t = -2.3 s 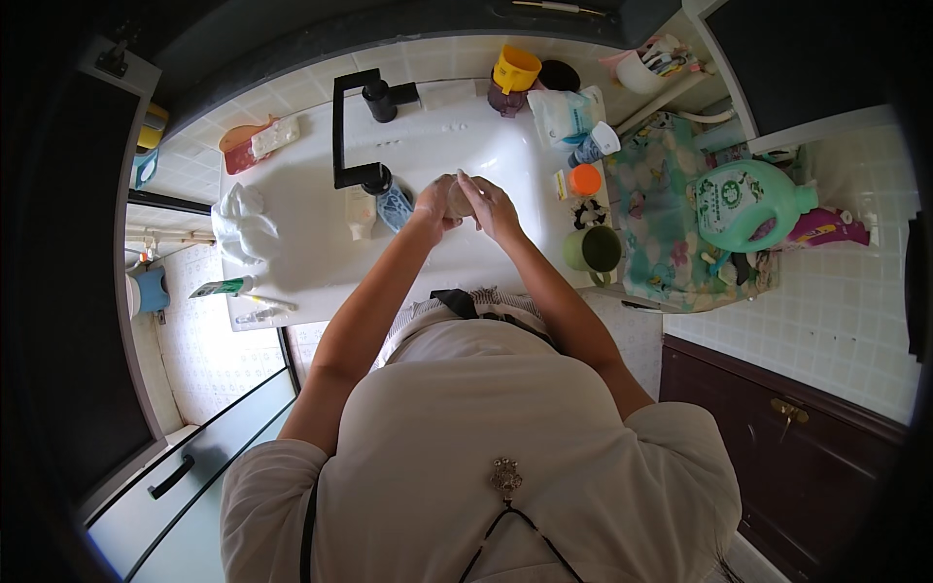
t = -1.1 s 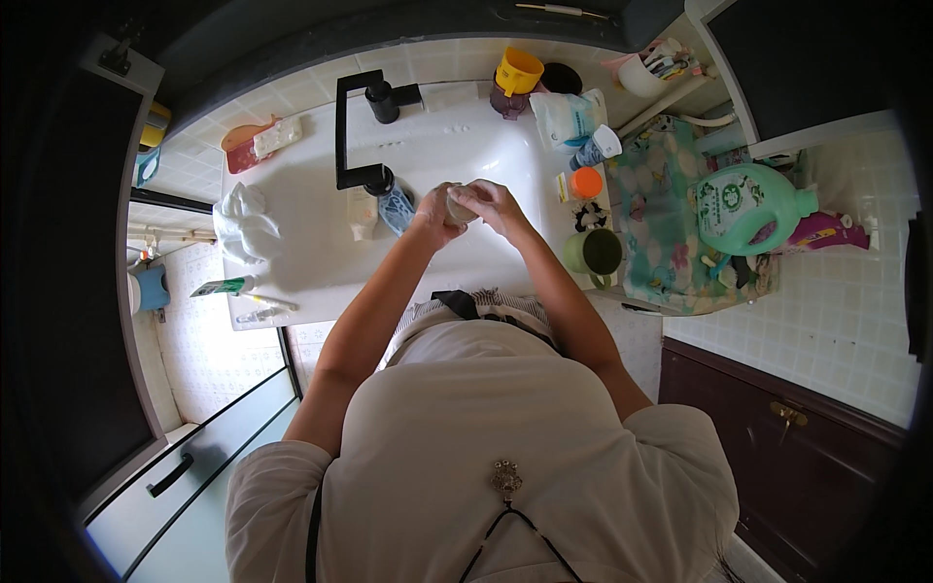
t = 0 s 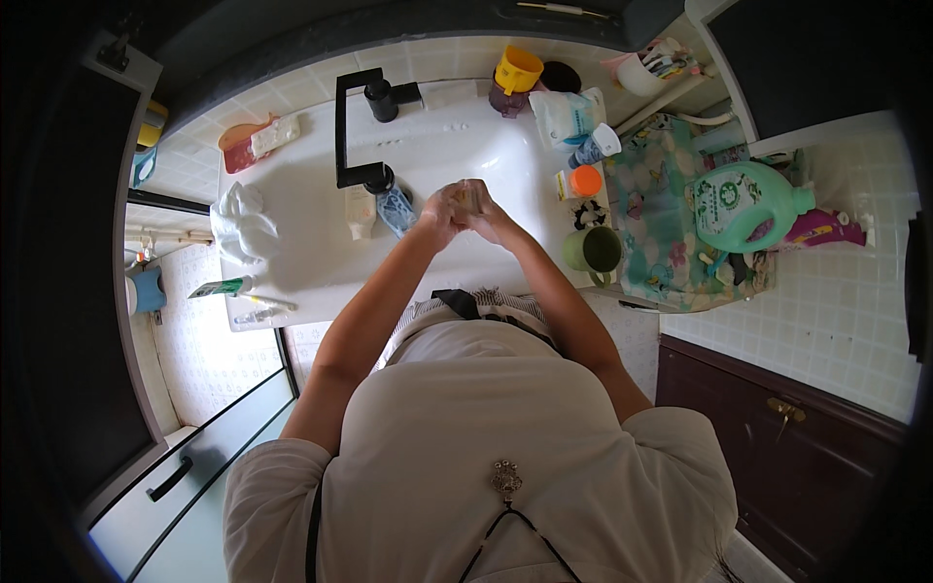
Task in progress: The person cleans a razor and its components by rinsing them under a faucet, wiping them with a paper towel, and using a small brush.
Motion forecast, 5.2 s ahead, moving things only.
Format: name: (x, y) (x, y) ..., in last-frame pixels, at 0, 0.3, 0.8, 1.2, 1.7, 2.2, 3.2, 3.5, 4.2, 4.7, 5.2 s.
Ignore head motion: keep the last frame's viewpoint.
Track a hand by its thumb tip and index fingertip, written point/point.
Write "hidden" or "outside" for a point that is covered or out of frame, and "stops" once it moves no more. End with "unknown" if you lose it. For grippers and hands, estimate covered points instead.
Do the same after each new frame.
small frosted jar with a tan lid: (459, 200) (466, 213) (425, 232) (405, 232) (386, 218) (406, 220) (392, 224) (395, 227) (412, 209) (402, 219) (411, 231)
left hand: (455, 181)/(465, 185) (468, 190)/(470, 194) (418, 219)/(421, 222) (420, 230)/(394, 212) (408, 222)/(376, 202) (423, 235)/(404, 200) (380, 208)/(397, 207) (383, 207)/(394, 205) (413, 222)/(406, 203) (423, 238)/(404, 204) (423, 250)/(411, 220)
right hand: (451, 210)/(457, 193) (473, 189)/(469, 193) (421, 207)/(428, 214) (412, 205)/(407, 235) (408, 214)/(393, 229) (419, 199)/(413, 204) (408, 204)/(410, 208) (392, 216)/(404, 215) (426, 196)/(416, 201) (412, 200)/(406, 209) (410, 201)/(396, 207)

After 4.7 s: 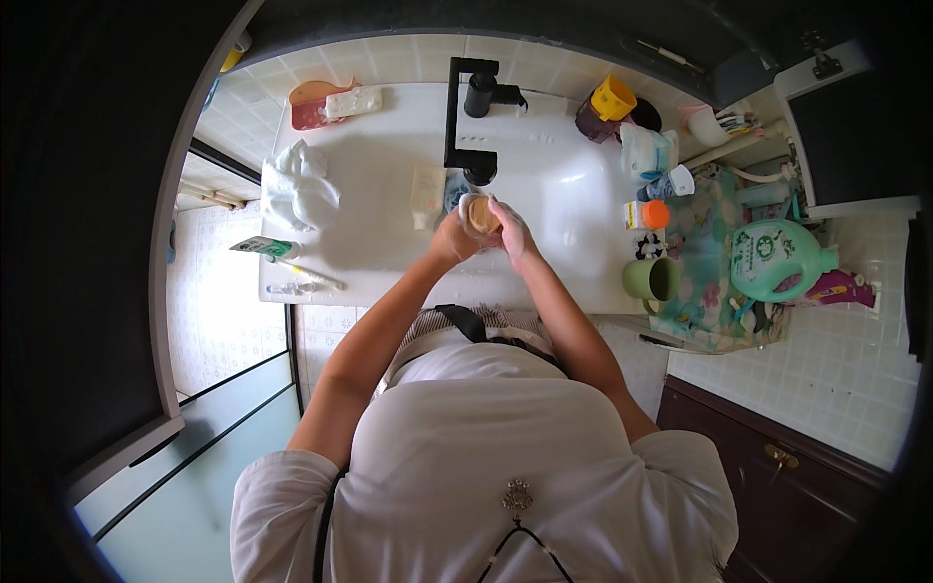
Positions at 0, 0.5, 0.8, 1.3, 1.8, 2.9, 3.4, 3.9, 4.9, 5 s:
small frosted jar with a tan lid: (483, 216) (488, 230) (465, 220) (462, 212) (458, 214) (460, 216) (463, 220) (464, 222) (488, 223) (488, 221)
left hand: (503, 239)/(488, 201) (494, 251)/(486, 219) (484, 234)/(472, 212) (484, 225)/(472, 205) (484, 224)/(472, 205) (488, 228)/(477, 208) (484, 233)/(476, 209) (486, 236)/(478, 210) (477, 201)/(494, 221) (472, 201)/(491, 220)
right hand: (497, 199)/(485, 207) (500, 199)/(478, 202) (499, 203)/(474, 215) (482, 212)/(472, 200) (476, 220)/(462, 205) (472, 222)/(470, 206) (485, 227)/(482, 220) (489, 232)/(485, 223) (477, 231)/(499, 203) (478, 231)/(501, 202)

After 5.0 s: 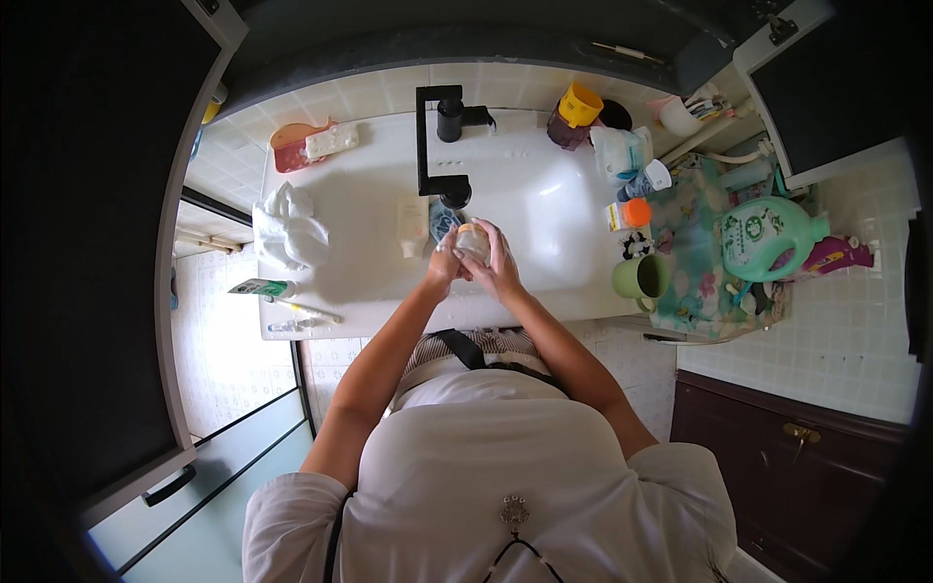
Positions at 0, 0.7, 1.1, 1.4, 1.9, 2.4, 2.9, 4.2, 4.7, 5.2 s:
small frosted jar with a tan lid: (471, 242) (489, 242) (488, 244) (484, 249) (497, 234) (490, 237) (484, 239) stops
left hand: (453, 224)/(474, 241) (484, 227)/(486, 249) (487, 227)/(483, 247) (481, 245)/(492, 220) (502, 244)/(495, 243) (496, 262)/(482, 228) (496, 257)/(478, 231) (491, 265)/(483, 234) (492, 255)/(481, 232) (491, 253)/(475, 228)
right hand: (462, 253)/(481, 223) (497, 241)/(503, 221) (498, 241)/(500, 221) (492, 247)/(489, 226) (512, 224)/(492, 232) (477, 237)/(488, 221) (480, 238)/(480, 235) (476, 240)/(478, 239) (471, 245)/(485, 236) (481, 238)/(474, 243)

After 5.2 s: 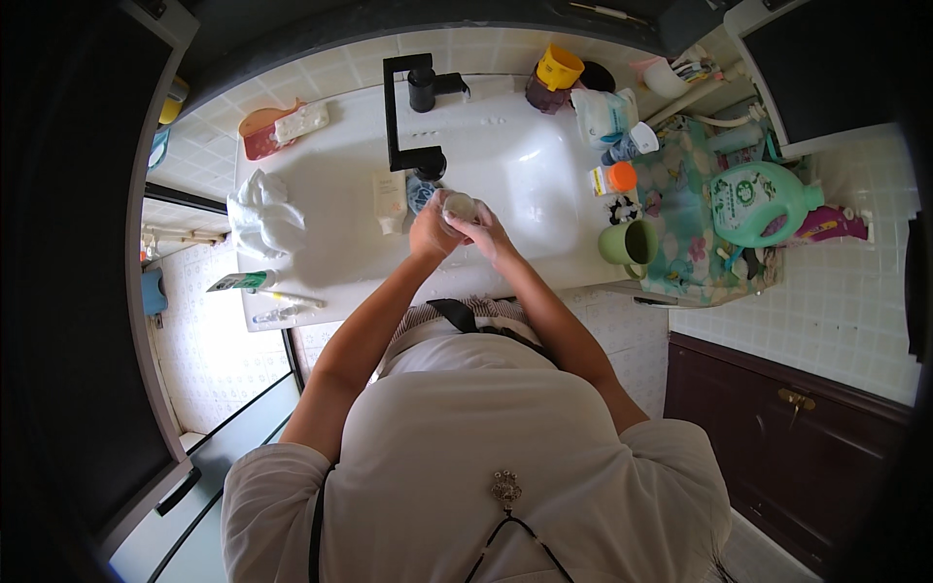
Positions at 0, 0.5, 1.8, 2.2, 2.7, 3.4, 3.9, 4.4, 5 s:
small frosted jar with a tan lid: (461, 211) (467, 208) (458, 210) (456, 214) (456, 220) (456, 219) (467, 214) (472, 210) (479, 205)
left hand: (471, 224)/(452, 199) (474, 224)/(460, 197) (476, 227)/(457, 199) (475, 230)/(457, 202) (471, 237)/(461, 207) (470, 218)/(458, 203) (454, 203)/(469, 217) (463, 201)/(470, 222) (482, 196)/(480, 199)
right hand: (458, 209)/(452, 214) (459, 205)/(459, 207) (467, 201)/(458, 216) (465, 208)/(459, 217) (455, 212)/(458, 216) (474, 207)/(454, 220) (464, 215)/(482, 214) (482, 212)/(482, 208) (487, 186)/(483, 197)

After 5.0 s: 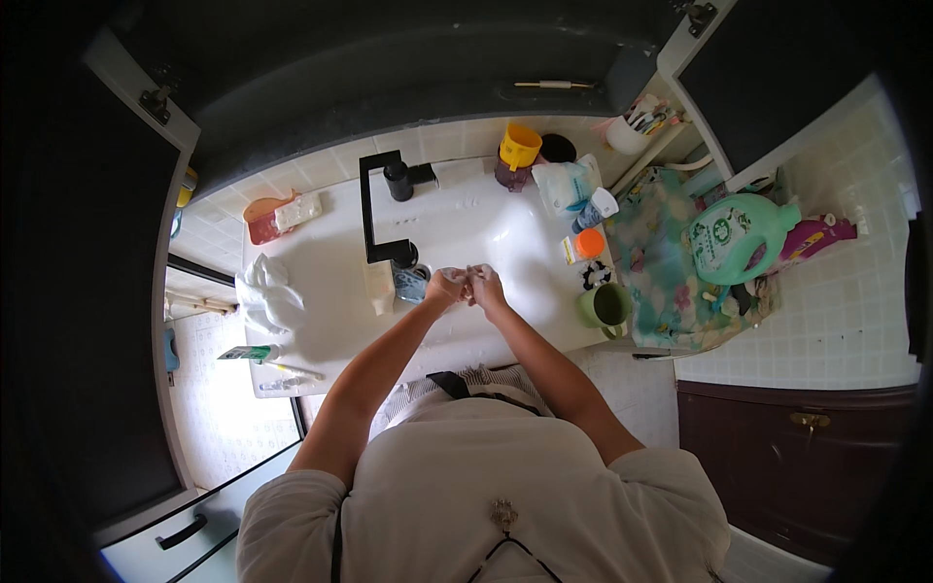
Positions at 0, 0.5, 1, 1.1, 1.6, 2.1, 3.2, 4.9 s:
slim cream and gold brush: (554, 85) (554, 85) (564, 86) (564, 87) (555, 87) (571, 168) (499, 262) (500, 255)
left hand: (469, 275)/(469, 278) (556, 168)/(555, 155) (554, 93)/(554, 82) (555, 93)/(551, 84) (539, 91)/(539, 87) (564, 162)/(557, 192) (482, 241)/(495, 259) (452, 227)/(465, 227)
right hand: (473, 266)/(470, 276) (564, 148)/(551, 161) (565, 126)/(573, 114) (564, 126)/(569, 116) (557, 133)/(562, 121) (583, 138)/(559, 148) (496, 229)/(490, 253) (517, 235)/(492, 239)

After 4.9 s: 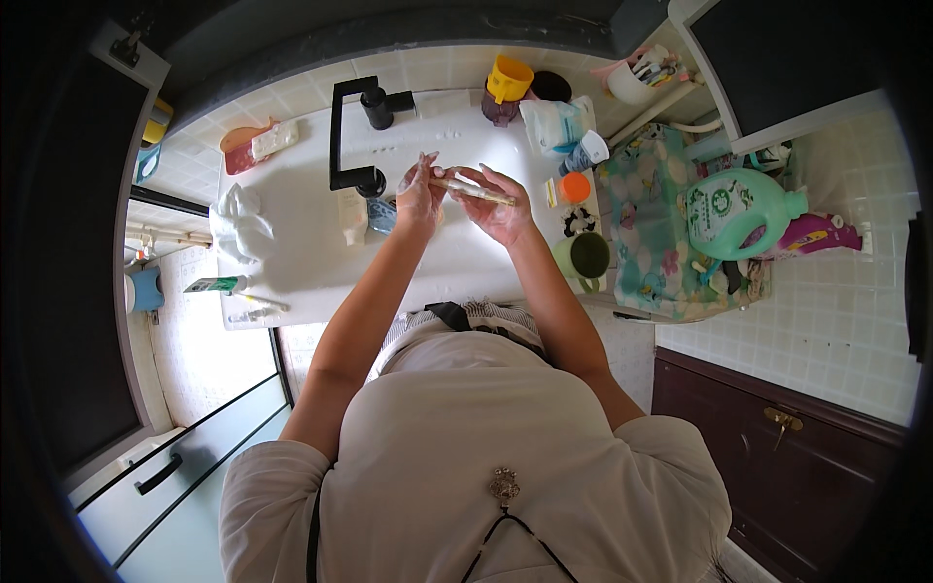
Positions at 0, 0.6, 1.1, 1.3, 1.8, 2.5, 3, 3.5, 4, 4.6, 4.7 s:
slim cream and gold brush: (471, 189) (468, 177) (475, 196) (481, 200) (480, 199) (477, 206) (475, 193) (484, 195) (466, 226) (421, 217) (406, 223)
left hand: (421, 158)/(436, 159) (435, 158)/(449, 162) (460, 199)/(456, 207) (458, 207)/(460, 208) (475, 204)/(471, 209) (477, 206)/(465, 219) (461, 182)/(472, 204) (474, 200)/(480, 210) (449, 226)/(456, 227) (405, 208)/(416, 214) (407, 208)/(419, 219)
right hand: (489, 169)/(462, 172) (514, 150)/(492, 169) (522, 150)/(510, 173) (536, 152)/(520, 181) (517, 152)/(508, 162) (498, 147)/(497, 183) (463, 170)/(466, 198) (474, 182)/(480, 164) (492, 175)/(496, 207) (416, 211)/(405, 224) (418, 217)/(407, 224)

